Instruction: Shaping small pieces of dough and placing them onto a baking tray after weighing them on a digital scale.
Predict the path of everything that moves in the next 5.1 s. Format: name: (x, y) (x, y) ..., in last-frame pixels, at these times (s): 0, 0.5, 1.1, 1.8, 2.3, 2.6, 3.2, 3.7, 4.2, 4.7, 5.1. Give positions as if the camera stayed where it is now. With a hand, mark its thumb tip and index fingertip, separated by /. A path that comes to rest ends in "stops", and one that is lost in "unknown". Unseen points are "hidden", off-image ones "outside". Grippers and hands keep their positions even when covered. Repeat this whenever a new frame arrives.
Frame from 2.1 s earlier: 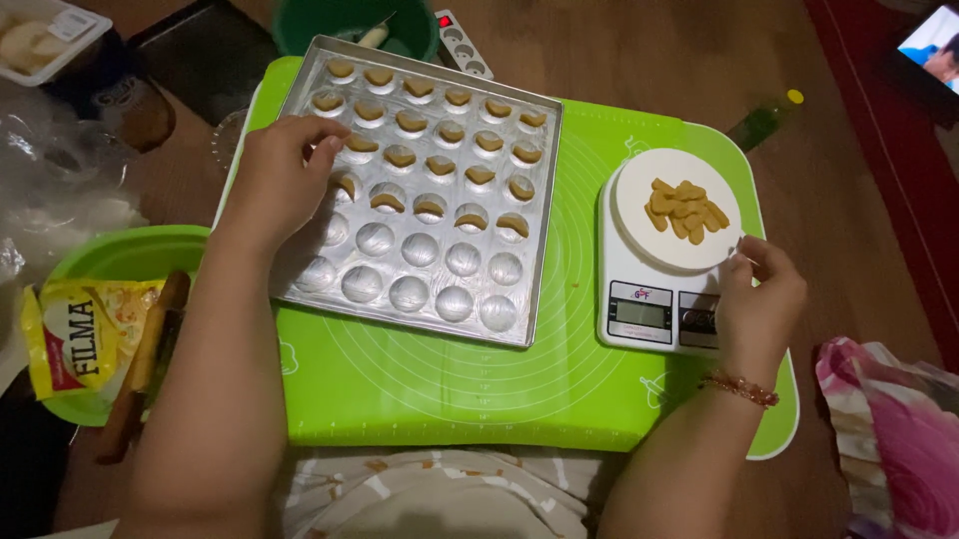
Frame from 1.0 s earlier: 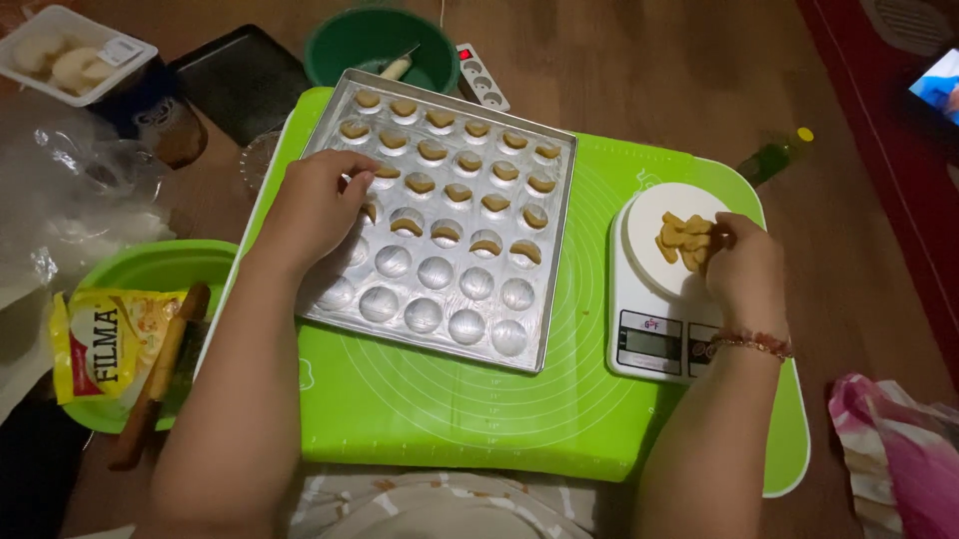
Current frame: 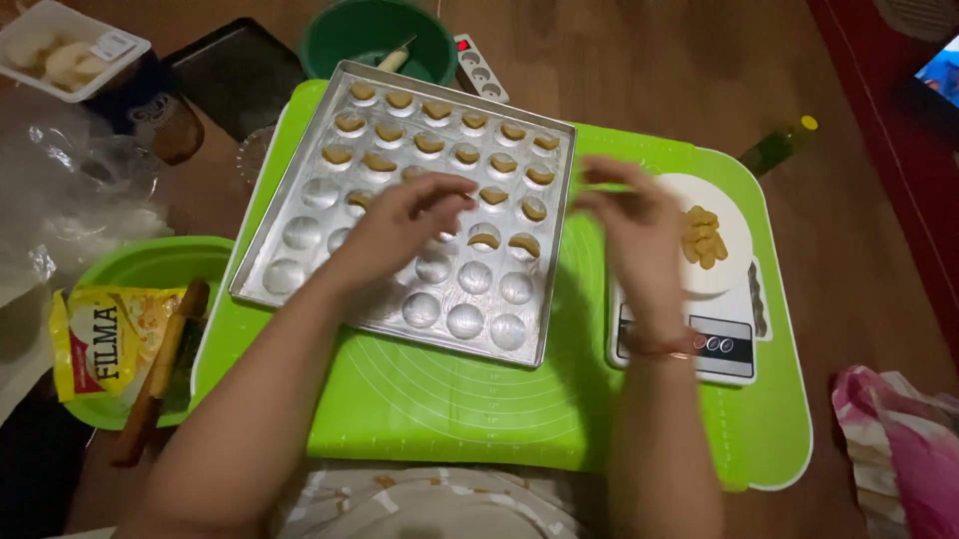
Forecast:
small tan dough piece: (578, 199) (473, 219) (478, 227) (486, 237) (492, 244) (495, 249) (486, 266) (475, 231) (482, 224) (395, 208) (336, 197)
left hand: (459, 205)/(470, 189) (459, 215)/(471, 212) (466, 212)/(473, 203) (474, 223)/(479, 208) (472, 224)/(481, 204) (486, 241)/(496, 208) (473, 258)/(492, 216) (455, 200)/(487, 200) (474, 221)/(483, 201) (312, 181)/(311, 174) (330, 192)/(330, 183)
right hand: (588, 200)/(586, 167) (479, 231)/(483, 193) (476, 230)/(488, 186) (476, 237)/(496, 179) (478, 234)/(505, 169) (468, 258)/(497, 169) (455, 275)/(479, 179) (471, 246)/(512, 164) (479, 235)/(509, 179) (477, 230)/(531, 156) (485, 226)/(508, 170)

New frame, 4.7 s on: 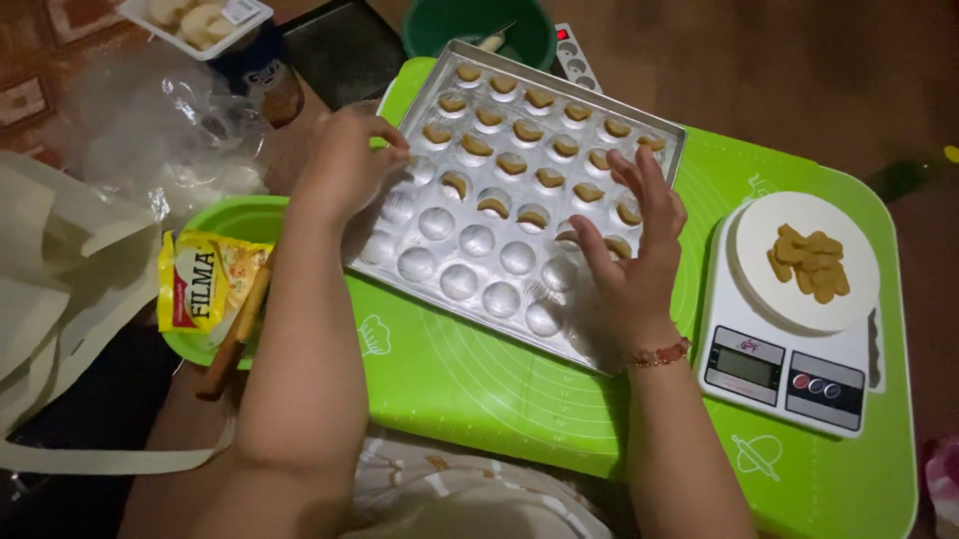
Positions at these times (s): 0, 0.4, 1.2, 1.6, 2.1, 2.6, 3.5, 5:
small tan dough piece: (480, 190) (419, 173) stops
small tan dough piece: hidden hidden hidden hidden hidden hidden (787, 239) (839, 231)
left hand: (401, 154)/(401, 147) (415, 166)/(416, 157) (402, 146)/(398, 143) (432, 138)/(429, 132) (445, 149)/(448, 138) (454, 159)/(454, 144) (455, 156)/(454, 143) (495, 166)/(501, 147)
right hand: (567, 222)/(645, 150) (577, 219)/(615, 163) (635, 207)/(669, 168) (843, 258)/(863, 248) (825, 235)/(829, 230) (820, 234)/(821, 224) (809, 247)/(792, 234) (859, 238)/(871, 216)

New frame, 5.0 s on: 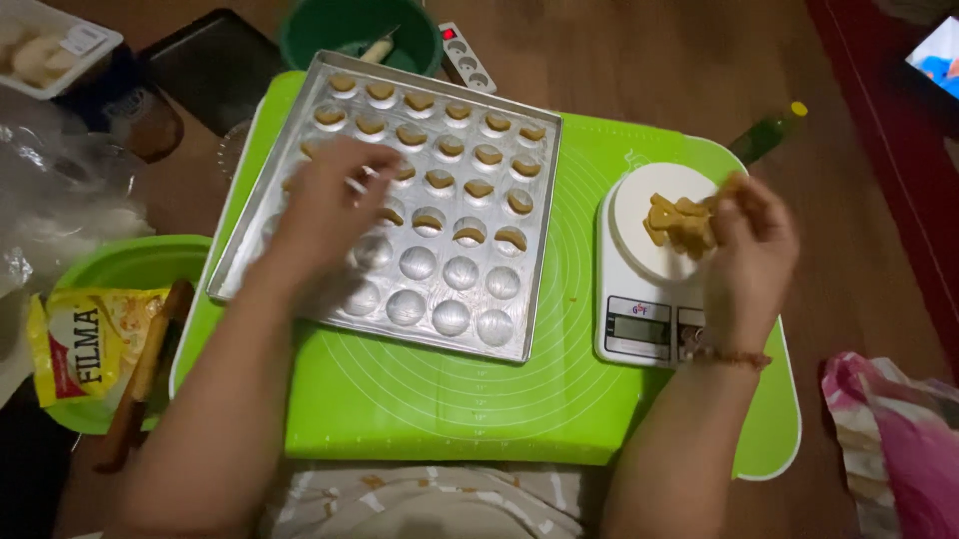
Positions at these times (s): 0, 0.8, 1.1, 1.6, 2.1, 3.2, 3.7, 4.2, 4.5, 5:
small tan dough piece: (715, 201) (480, 221) (482, 229) hidden hidden hidden hidden (495, 251) (492, 244) (488, 232)
left hand: (391, 176)/(395, 156) (472, 223)/(477, 220) (474, 233)/(475, 226) (473, 233)/(477, 217) (485, 246)/(481, 203) (484, 281)/(490, 205) (485, 262)/(484, 196) (483, 256)/(484, 192) (480, 233)/(476, 179) (471, 213)/(481, 173)
right hand: (730, 206)/(738, 185) (484, 244)/(494, 200) (486, 246)/(489, 212) (483, 247)/(497, 196) (487, 250)/(528, 174) (459, 288)/(480, 204) (469, 278)/(504, 194) (481, 264)/(527, 180) (486, 247)/(525, 184) (494, 239)/(527, 183)

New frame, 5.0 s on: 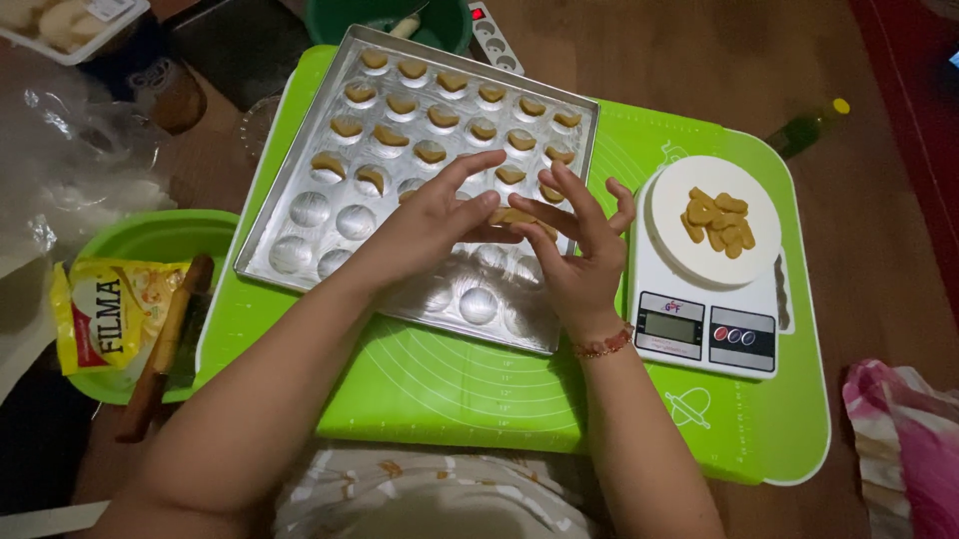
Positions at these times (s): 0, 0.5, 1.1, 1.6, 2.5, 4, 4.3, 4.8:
small tan dough piece: (511, 217) hidden hidden hidden (517, 218) (529, 227) (532, 215) (525, 266)
left hand: (495, 197)/(504, 156) (504, 218)/(498, 154) (514, 228)/(501, 151) (511, 229)/(511, 176) (502, 210)/(504, 169) (511, 223)/(504, 163) (508, 214)/(495, 165) (495, 190)/(488, 151)
right hand: (516, 224)/(555, 167) (516, 226)/(540, 172) (520, 219)/(538, 185) (521, 228)/(565, 177) (511, 230)/(561, 172) (515, 241)/(563, 182) (539, 225)/(534, 202) (539, 271)/(522, 263)

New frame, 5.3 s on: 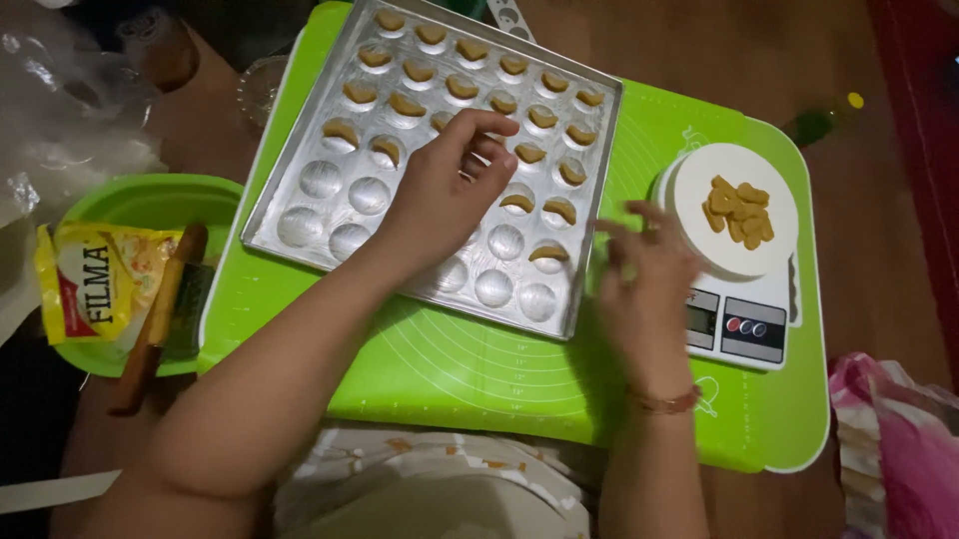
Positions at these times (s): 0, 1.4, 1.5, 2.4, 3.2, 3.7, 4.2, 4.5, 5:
small tan dough piece: hidden (718, 198) (719, 198) (533, 197) hidden hidden (549, 238) (545, 241) (544, 221)
left hand: (511, 163)/(512, 131) (517, 243)/(552, 216) (519, 242)/(552, 217) (518, 189)/(528, 184) (533, 216)/(545, 181) (534, 210)/(542, 185) (535, 243)/(515, 144) (535, 246)/(523, 156) (535, 215)/(527, 158)
right hand: (610, 255)/(596, 226) (700, 219)/(713, 208) (710, 209)/(712, 203) (545, 222)/(541, 196) (534, 234)/(580, 169) (541, 218)/(551, 182) (516, 248)/(565, 167) (517, 252)/(565, 164) (537, 224)/(570, 172)

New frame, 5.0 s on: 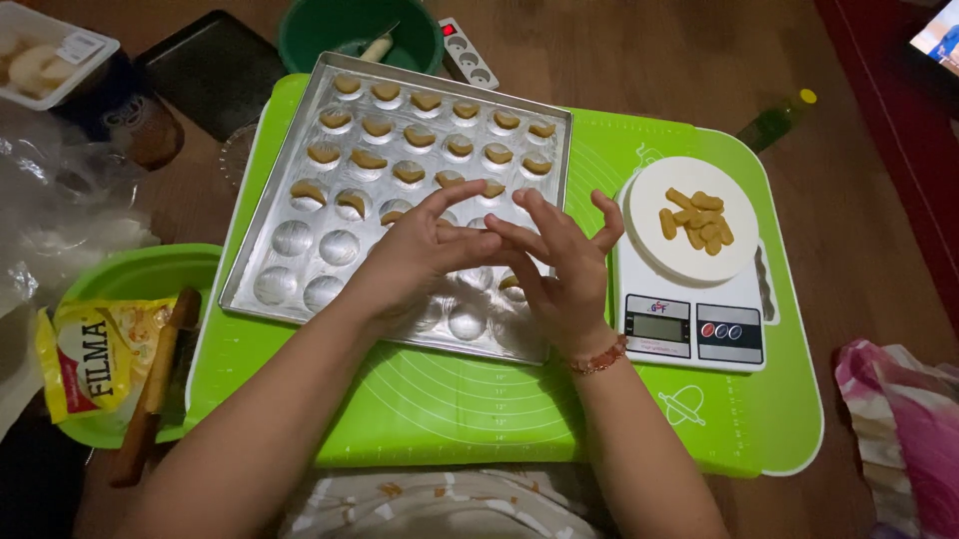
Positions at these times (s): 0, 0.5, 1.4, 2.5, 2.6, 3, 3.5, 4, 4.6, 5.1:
small tan dough piece: (503, 248) (498, 229) (487, 224) (472, 266) stops
small tan dough piece: (667, 223) (667, 223) (667, 223) (667, 223) (667, 223) (667, 223) (667, 223) (672, 216) (511, 241) (515, 249)
left hand: (493, 243)/(485, 188) (492, 239)/(500, 226) (486, 236)/(484, 210) (468, 271)/(472, 263) (458, 269)/(469, 265) (457, 248)/(466, 239) (463, 252)/(469, 241) (463, 247)/(466, 239) (487, 258)/(492, 225) (483, 251)/(488, 245)
right hand: (499, 251)/(518, 200) (501, 239)/(503, 226) (503, 238)/(502, 211) (489, 280)/(483, 247) (501, 260)/(499, 239) (699, 188)/(704, 175) (671, 204)/(671, 203) (652, 230)/(674, 231) (509, 254)/(510, 239) (498, 262)/(500, 242)

